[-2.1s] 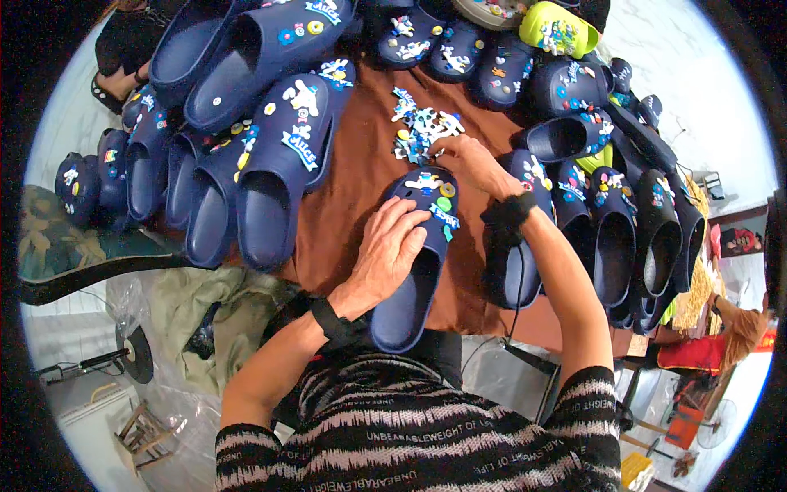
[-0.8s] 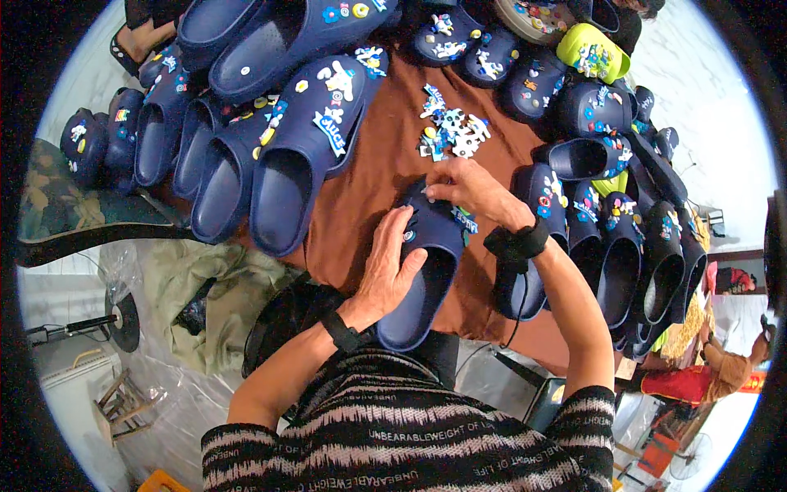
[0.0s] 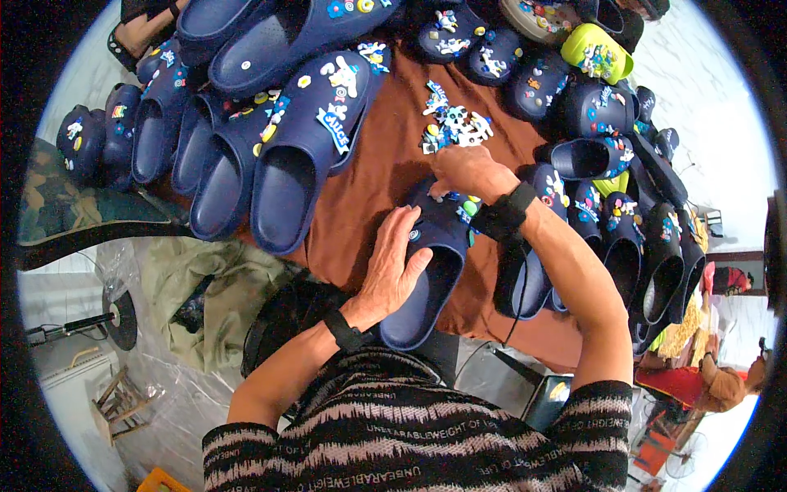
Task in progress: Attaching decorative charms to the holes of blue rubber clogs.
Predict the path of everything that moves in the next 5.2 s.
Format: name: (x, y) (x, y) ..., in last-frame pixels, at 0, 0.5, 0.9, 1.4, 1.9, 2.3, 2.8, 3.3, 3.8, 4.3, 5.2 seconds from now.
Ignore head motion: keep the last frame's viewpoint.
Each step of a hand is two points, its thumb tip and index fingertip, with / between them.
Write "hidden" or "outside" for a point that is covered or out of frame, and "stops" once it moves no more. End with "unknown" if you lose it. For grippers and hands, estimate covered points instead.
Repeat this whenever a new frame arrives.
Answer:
small round dark charm: hidden hidden hidden (456, 150) (452, 152) (434, 178) (417, 204) hidden hidden hidden hidden
round yellow charm: (433, 128) (433, 128) (433, 128) (433, 128) (433, 128) (433, 128) (433, 128) (433, 128) (430, 152) (425, 183) (422, 216)
right hand: (436, 194)/(444, 175) (478, 157)/(484, 155) (446, 162)/(449, 154) (460, 156)/(455, 154) (455, 154)/(454, 151) (433, 180)/(437, 184) (420, 200)/(424, 198) (458, 153)/(461, 148) (434, 134)/(434, 127) (426, 182)/(430, 185) (421, 213)/(435, 202)

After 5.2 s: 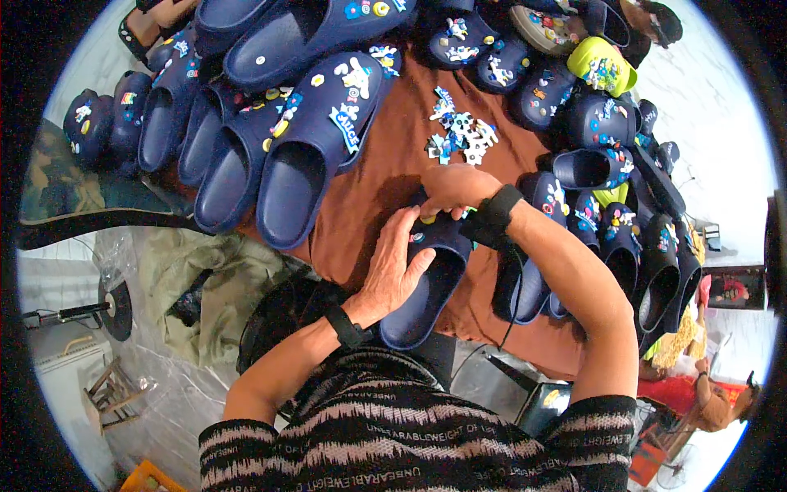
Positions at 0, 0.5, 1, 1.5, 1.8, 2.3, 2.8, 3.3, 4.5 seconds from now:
round yellow charm: (427, 218) (429, 209) (426, 207) (423, 205) (427, 200) (428, 205) (428, 210) (429, 214) (419, 207)
right hand: (426, 215)/(440, 205) (426, 207)/(435, 202) (436, 217)/(436, 216) (429, 206)/(430, 203) (430, 204)/(427, 200) (428, 213)/(428, 210) (426, 222)/(428, 216) (426, 210)/(430, 194) (459, 162)/(455, 159)

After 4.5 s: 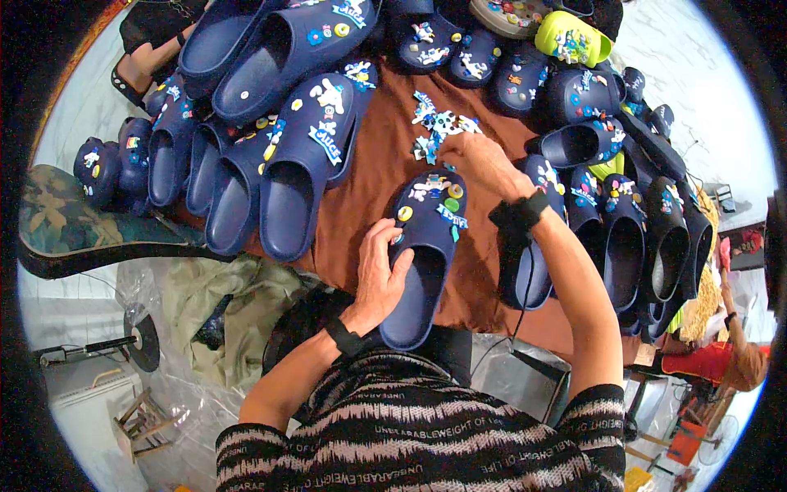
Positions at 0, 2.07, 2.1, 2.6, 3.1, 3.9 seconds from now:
small blue and white charm: hidden (420, 140) (414, 147) (408, 216) stops
left hand: (405, 251)/(396, 231) (415, 246)/(397, 216) (414, 246)/(393, 214) (417, 245)/(393, 213) (415, 244)/(392, 213) (416, 245)/(408, 210)
right hand: (443, 159)/(439, 157) (420, 141)/(429, 150) (416, 148)/(426, 158) (413, 217)/(420, 210) (403, 218)/(429, 213) (446, 273)/(475, 264)

